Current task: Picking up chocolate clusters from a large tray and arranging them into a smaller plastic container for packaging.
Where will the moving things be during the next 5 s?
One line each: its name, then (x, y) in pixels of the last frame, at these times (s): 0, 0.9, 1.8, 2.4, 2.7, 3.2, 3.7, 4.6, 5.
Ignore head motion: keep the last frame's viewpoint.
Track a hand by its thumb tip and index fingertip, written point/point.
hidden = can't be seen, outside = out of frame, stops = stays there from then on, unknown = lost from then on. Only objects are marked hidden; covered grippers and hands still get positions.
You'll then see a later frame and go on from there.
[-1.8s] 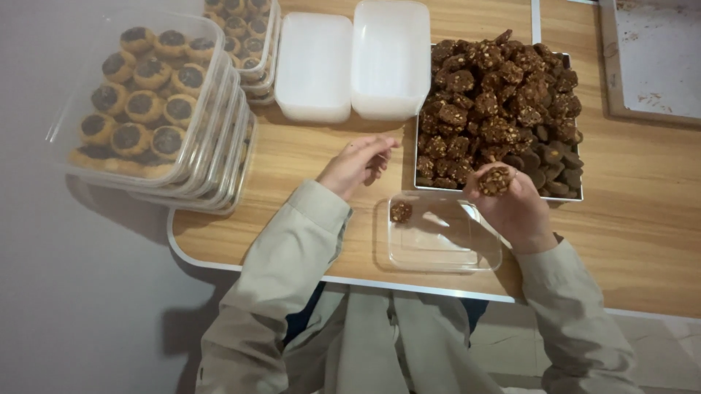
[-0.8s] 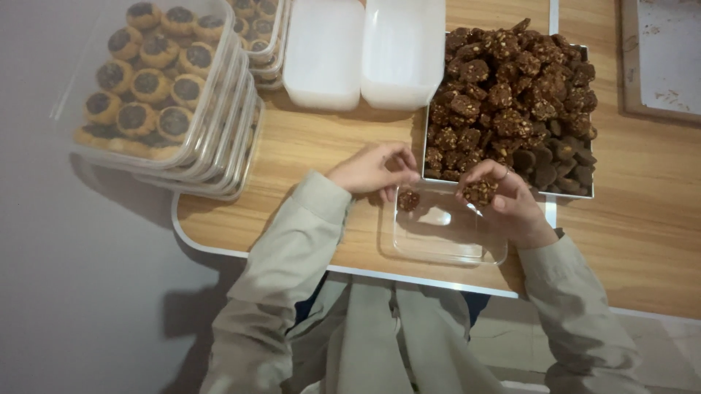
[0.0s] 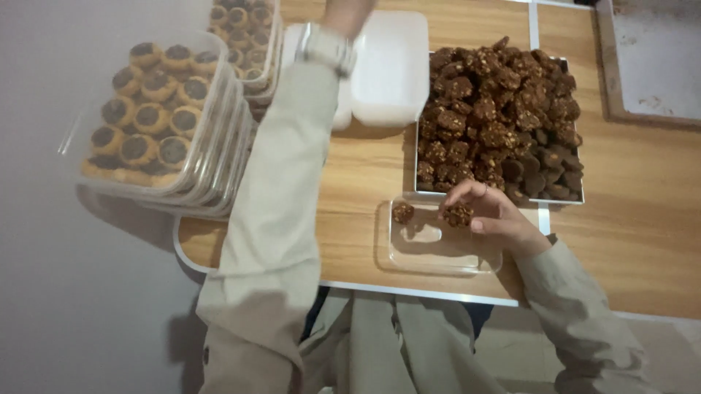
nutty chocolate cluster: (458, 216) (438, 226) (421, 230) (419, 229) (413, 229) (405, 229) stops
left hand: outside/(435, 0) (410, 197)/(410, 181) stops
right hand: (467, 229)/(444, 204) (442, 245)/(425, 219) (421, 246)/(415, 222) (424, 245)/(419, 221) (425, 242)/(417, 221) (424, 245)/(414, 227) (420, 243)/(417, 233) (422, 235)/(413, 228) (420, 232)/(411, 229)

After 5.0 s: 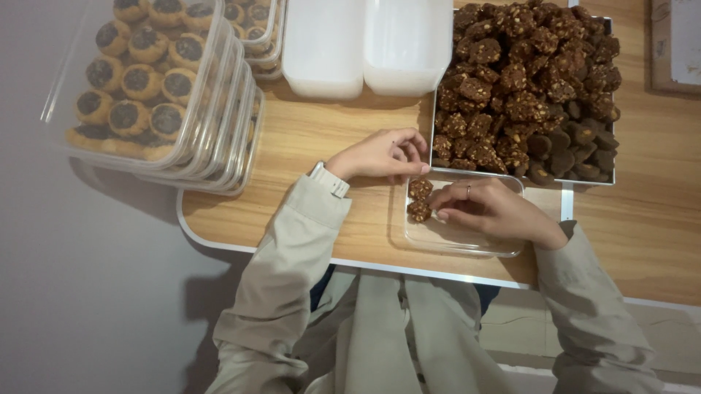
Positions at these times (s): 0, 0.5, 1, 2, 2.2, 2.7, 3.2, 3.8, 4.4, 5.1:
nutty chocolate cluster: hidden hidden hidden hidden (479, 153) (479, 153) (479, 153) (478, 150) (482, 145) (464, 167)
right hand: (437, 214)/(427, 210) (437, 214)/(428, 207) (443, 197)/(437, 192) (481, 159)/(480, 148) (492, 152)/(486, 144) (494, 166)/(492, 143) (491, 170)/(489, 147) (483, 157)/(487, 144) (492, 150)/(494, 135) (472, 167)/(473, 155)

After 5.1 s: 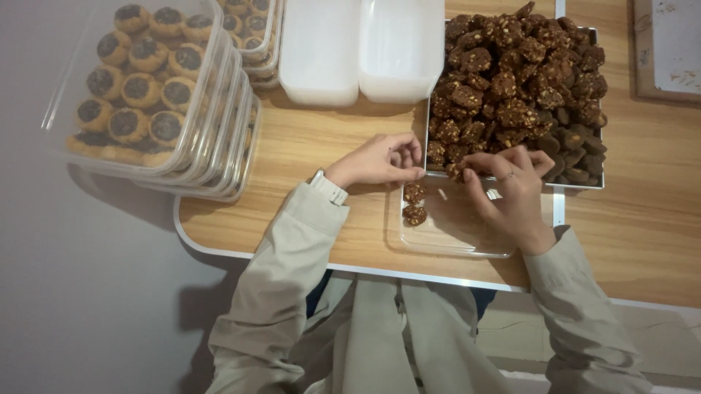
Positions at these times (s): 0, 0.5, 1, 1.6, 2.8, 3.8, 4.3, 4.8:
nutty chocolate cluster: (458, 171) (462, 160) (456, 165) (457, 165) (454, 164) (450, 173) (448, 178) (429, 216)
left hand: (422, 176)/(420, 162) (446, 169)/(448, 137) (452, 179)/(455, 155) (450, 181)/(454, 154) (452, 183)/(451, 151) (444, 182)/(450, 157) (435, 161)/(431, 158) (436, 164)/(431, 162)
right hand: (466, 171)/(466, 160) (471, 162)/(480, 153) (462, 172)/(472, 156) (464, 177)/(470, 155) (462, 173)/(473, 162) (452, 184)/(462, 162) (451, 189)/(461, 165) (436, 230)/(439, 208)

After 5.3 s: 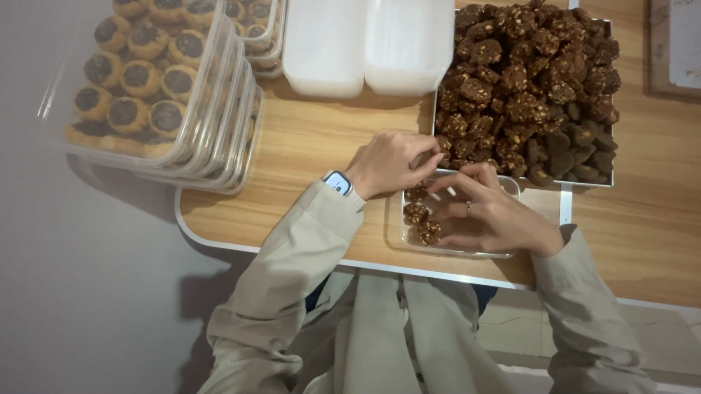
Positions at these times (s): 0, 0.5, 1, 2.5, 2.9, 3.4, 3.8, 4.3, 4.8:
nutty chocolate cluster: (428, 231) (426, 233) (424, 232) (423, 232) (412, 232) stops
right hand: (436, 244)/(436, 223) (437, 246)/(440, 225) (435, 243)/(436, 227) (433, 242)/(434, 227) (431, 242)/(429, 232) (433, 239)/(430, 232) (436, 224)/(436, 217) (438, 212)/(434, 202) (437, 208)/(433, 196)

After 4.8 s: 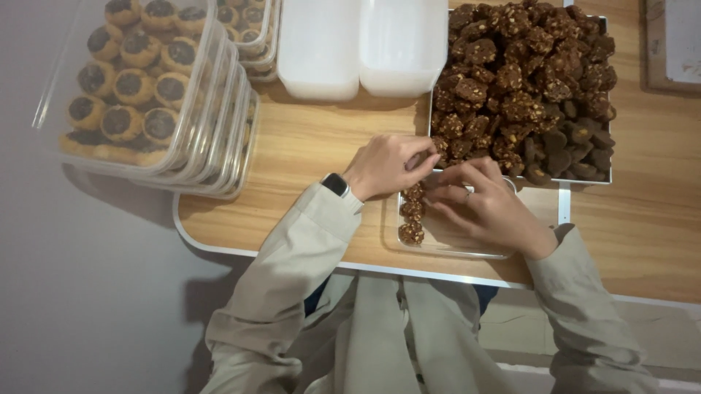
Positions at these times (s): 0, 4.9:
left hand: (435, 160)/(433, 157) (379, 275)/(375, 287)
right hand: (435, 209)/(431, 197) (484, 153)/(487, 145)

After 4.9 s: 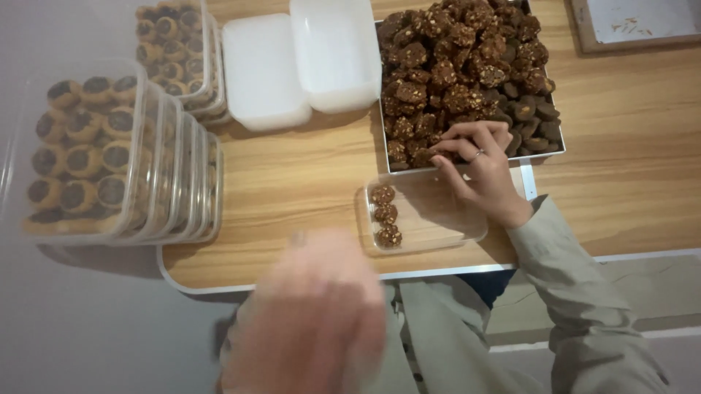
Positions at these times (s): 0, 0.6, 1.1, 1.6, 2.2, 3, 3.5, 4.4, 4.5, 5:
left hand: (348, 291)/(347, 303) (423, 168)/(431, 155) (415, 163)/(417, 149) (419, 165)/(409, 152) (416, 169)/(414, 145) (418, 168)/(416, 149) (420, 169)/(417, 146) stops
right hand: (433, 155)/(435, 146) (444, 153)/(442, 148) (436, 167)/(434, 140) (426, 172)/(426, 143) (426, 173)/(431, 147) (423, 174)/(434, 143) (426, 168)/(430, 142) stops

